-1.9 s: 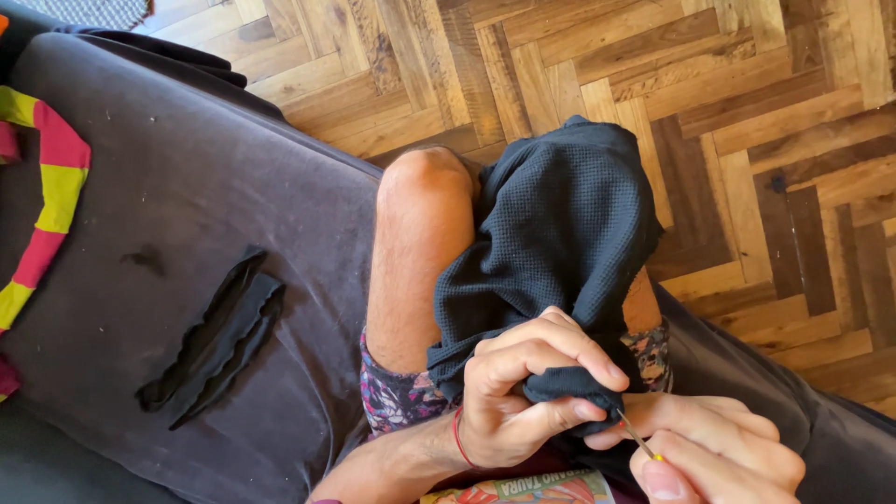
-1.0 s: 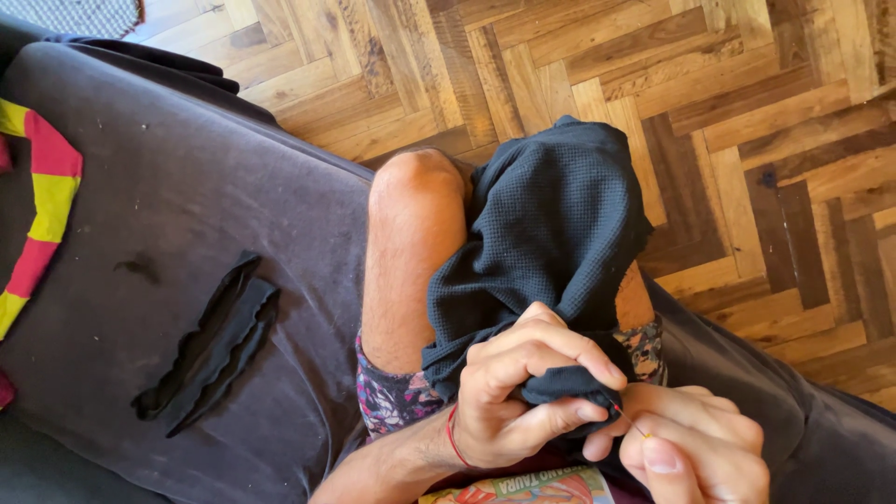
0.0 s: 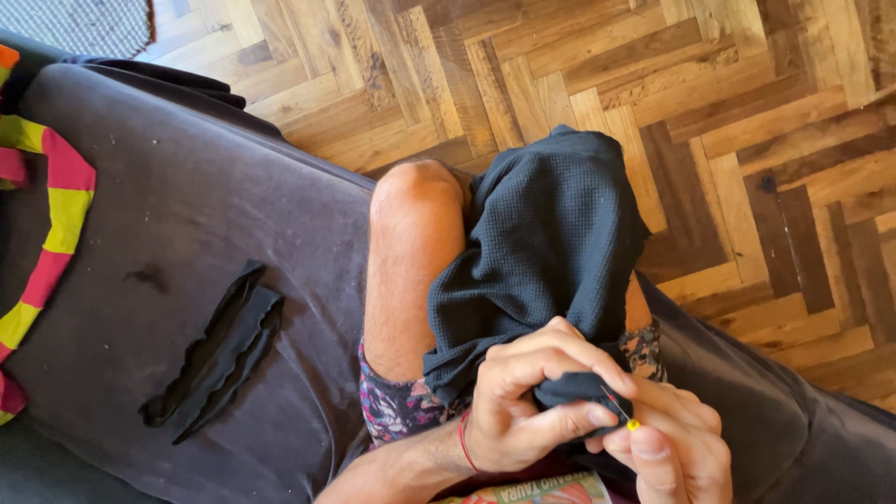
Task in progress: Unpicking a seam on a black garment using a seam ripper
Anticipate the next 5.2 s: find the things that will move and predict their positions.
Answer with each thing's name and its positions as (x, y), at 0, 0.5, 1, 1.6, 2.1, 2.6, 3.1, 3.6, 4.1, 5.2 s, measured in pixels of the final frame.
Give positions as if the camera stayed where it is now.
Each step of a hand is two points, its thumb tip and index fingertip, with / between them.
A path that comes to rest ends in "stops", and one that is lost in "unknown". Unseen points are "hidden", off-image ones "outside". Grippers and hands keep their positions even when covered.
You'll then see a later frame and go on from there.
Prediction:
black waffle-knit garment: (540, 273) (536, 274) (542, 285) (565, 295) (549, 289) (546, 271) (544, 294) (541, 285) stops
yellow-handled seam ripper: (633, 424) (711, 355) (756, 373) (686, 292) (750, 318) (710, 288) (747, 421) (664, 473) (666, 470) (660, 453)
left hand: (613, 412)/(609, 401) (598, 416)/(583, 394) (617, 457)/(609, 418) (597, 368)/(563, 391) (619, 418)/(599, 382) (603, 400)/(566, 387) (606, 425)/(602, 409) (616, 435)/(599, 409) stops
right hand: (643, 434)/(607, 457) (613, 413)/(686, 391) (635, 430)/(718, 406) (609, 377)/(666, 340) (644, 385)/(711, 355) (627, 351)/(680, 325) (731, 465)/(701, 442) (674, 479)/outside (670, 478)/outside (669, 465)/(644, 495)

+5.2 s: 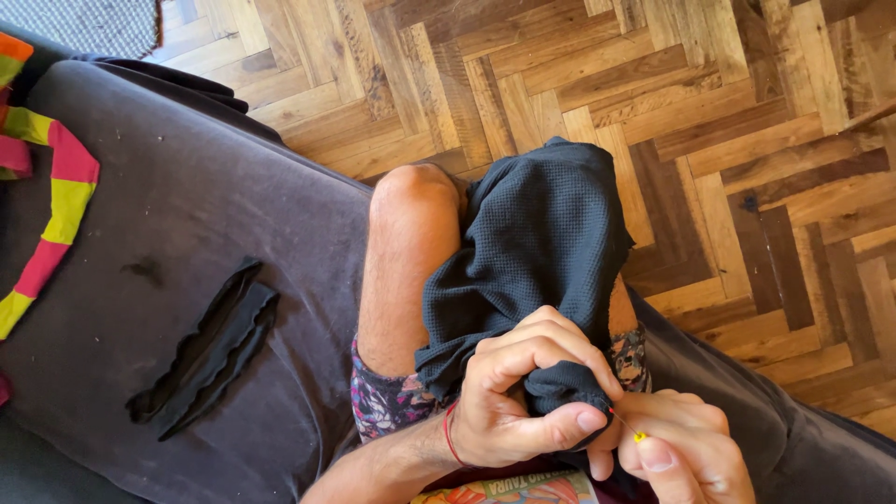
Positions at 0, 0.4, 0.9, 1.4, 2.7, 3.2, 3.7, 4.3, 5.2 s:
yellow-handled seam ripper: (640, 437) (637, 432) (634, 422) (633, 413) (772, 331) (748, 294) (691, 297) (617, 434) (628, 411)
left hand: (599, 416)/(588, 395) (605, 415)/(586, 395) (612, 407)/(606, 390) (619, 420)/(601, 401) (597, 370)/(585, 365) (596, 406)/(587, 366) (570, 387)/(570, 373) (581, 390)/(568, 379) (585, 396)/(586, 377)
right hand: (647, 443)/(625, 480) (652, 434)/(625, 474) (657, 436)/(624, 463) (653, 425)/(603, 453) (635, 370)/(725, 361) (618, 365)/(707, 327) (602, 361)/(659, 331) (622, 433)/(599, 469) (638, 419)/(618, 451)

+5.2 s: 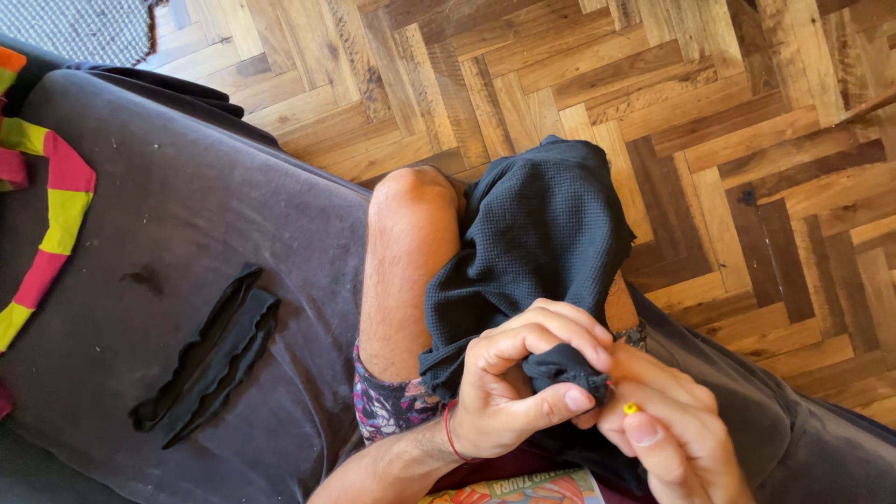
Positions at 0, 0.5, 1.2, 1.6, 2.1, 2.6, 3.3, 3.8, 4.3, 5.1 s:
yellow-handled seam ripper: (630, 409) (728, 319) (648, 288) (618, 415) (601, 407) (594, 399) (592, 390) (679, 354) (764, 363) (723, 289)
left hand: (586, 396)/(587, 376) (603, 409)/(581, 379) (565, 379)/(556, 369) (558, 372)/(549, 368) (564, 377)/(549, 369) (558, 369)/(557, 362) (567, 371)/(563, 364) (582, 390)/(570, 368) (593, 392)/(578, 382) (585, 384)/(577, 374)
right hand: (640, 417)/(621, 449) (622, 393)/(694, 361) (586, 356)/(634, 333) (625, 419)/(605, 445) (606, 413)/(589, 437) (607, 411)/(588, 431) (609, 398)/(584, 424) (667, 387)/(643, 381) (607, 414)/(716, 392) (622, 347)/(687, 325)

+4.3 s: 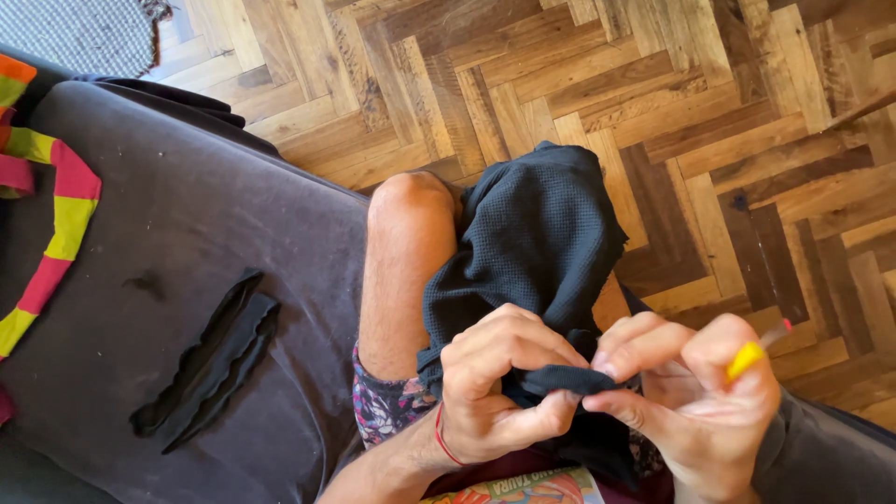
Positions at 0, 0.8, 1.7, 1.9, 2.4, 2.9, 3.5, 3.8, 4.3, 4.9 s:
yellow-handled seam ripper: (746, 357) (706, 287) (608, 419) (588, 417) (585, 406) (590, 398) (673, 347) (725, 302) (686, 281) (619, 401)
left hand: (583, 385)/(569, 376) (576, 380)/(569, 371) (544, 368)/(544, 370) (544, 373)/(542, 369) (551, 378)/(540, 375) (568, 390)/(567, 382) (572, 389)/(560, 371) (584, 387)/(570, 366) (558, 361)/(552, 353) (532, 363)/(543, 358)
right hand: (598, 409)/(702, 386) (612, 345)/(674, 323) (603, 418)/(584, 442) (589, 417)/(575, 446) (583, 412)/(571, 432) (594, 408)/(564, 410) (653, 390)/(637, 380) (618, 359)/(690, 339) (582, 327)/(654, 310) (616, 404)/(590, 423)

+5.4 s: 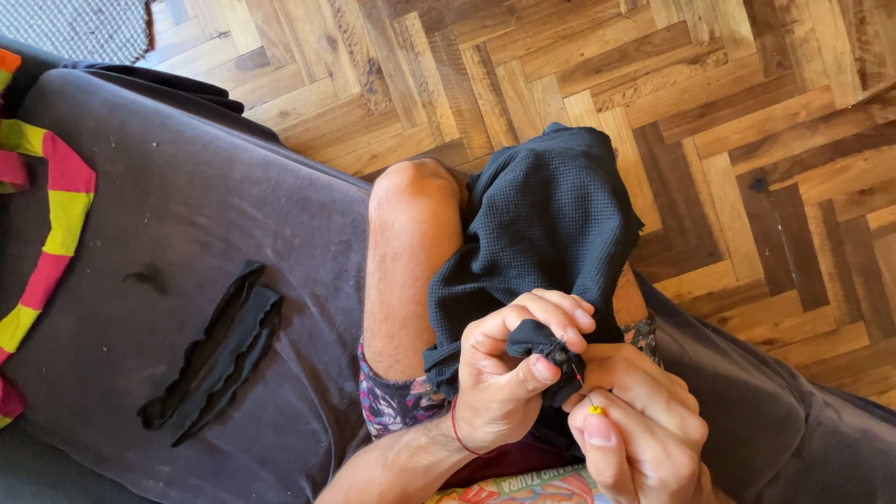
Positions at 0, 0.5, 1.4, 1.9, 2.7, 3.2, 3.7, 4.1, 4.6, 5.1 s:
black waffle-knit garment: (539, 266) (539, 266) (540, 262) (539, 270) (537, 268) (535, 266) (538, 269) (538, 265) (539, 264) (543, 246)
yellow-handled seam ripper: (595, 409) (592, 394) (729, 301) (645, 284) (606, 420) (604, 412) (605, 399) (691, 372) (771, 294) (725, 275)
left hand: (548, 363)/(557, 357) (552, 364)/(564, 358) (600, 376)/(585, 358) (571, 389)/(578, 365) (561, 378)/(571, 358) (567, 385)/(575, 363) (577, 394)/(588, 377) (567, 383)/(572, 374) (601, 393)/(587, 368) (567, 331)/(550, 287)
right hand: (602, 419)/(581, 430) (603, 408)/(577, 422) (630, 362)/(698, 347) (595, 348)/(626, 328) (612, 423)/(602, 439) (609, 424)/(595, 432) (613, 416)/(570, 385) (674, 397)/(667, 401) (636, 344)/(726, 326) (633, 348)/(691, 318)

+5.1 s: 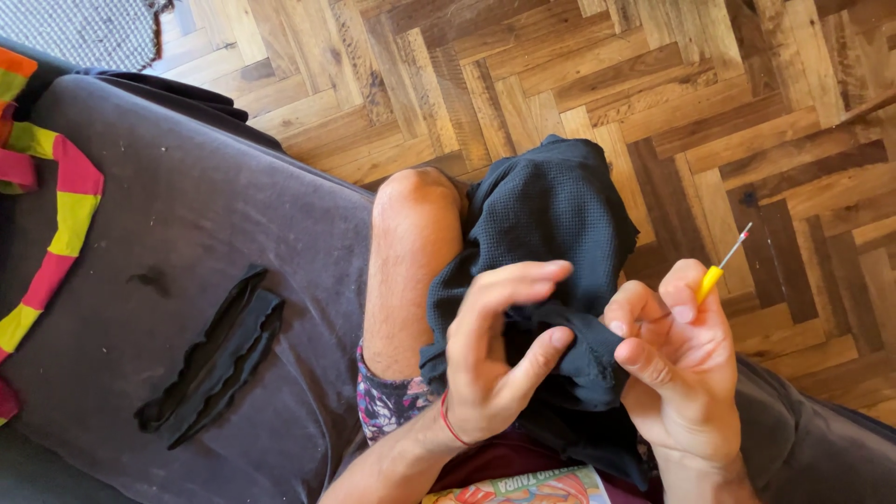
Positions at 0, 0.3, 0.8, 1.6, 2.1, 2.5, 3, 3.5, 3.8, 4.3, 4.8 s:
black waffle-knit garment: (539, 252) (536, 279) (539, 275) (537, 269) (522, 271) (517, 270) (518, 270) (519, 273) stops
yellow-handled seam ripper: (710, 280) (750, 302) (802, 352) (788, 333) (638, 425) (617, 421) (618, 416) (607, 408) (604, 402) (671, 380) (726, 322)
left hand: (562, 332)/(546, 290) (615, 409)/(604, 375) (607, 431)/(615, 370) (586, 390)/(582, 408) (594, 395)/(565, 386) (585, 394)/(554, 381) (585, 401)/(557, 385) (586, 404)/(560, 395) (583, 403)/(551, 394) (585, 392)/(567, 378) (600, 384)/(584, 373)
right hand: (624, 349)/(679, 322) (627, 359)/(706, 333) (628, 373)/(738, 366) (618, 360)/(733, 353) (633, 413)/(620, 441) (618, 413)/(614, 448) (622, 417)/(608, 434) (617, 415)/(586, 424) (618, 412)/(583, 423) (664, 394)/(658, 421) (624, 361)/(688, 358)

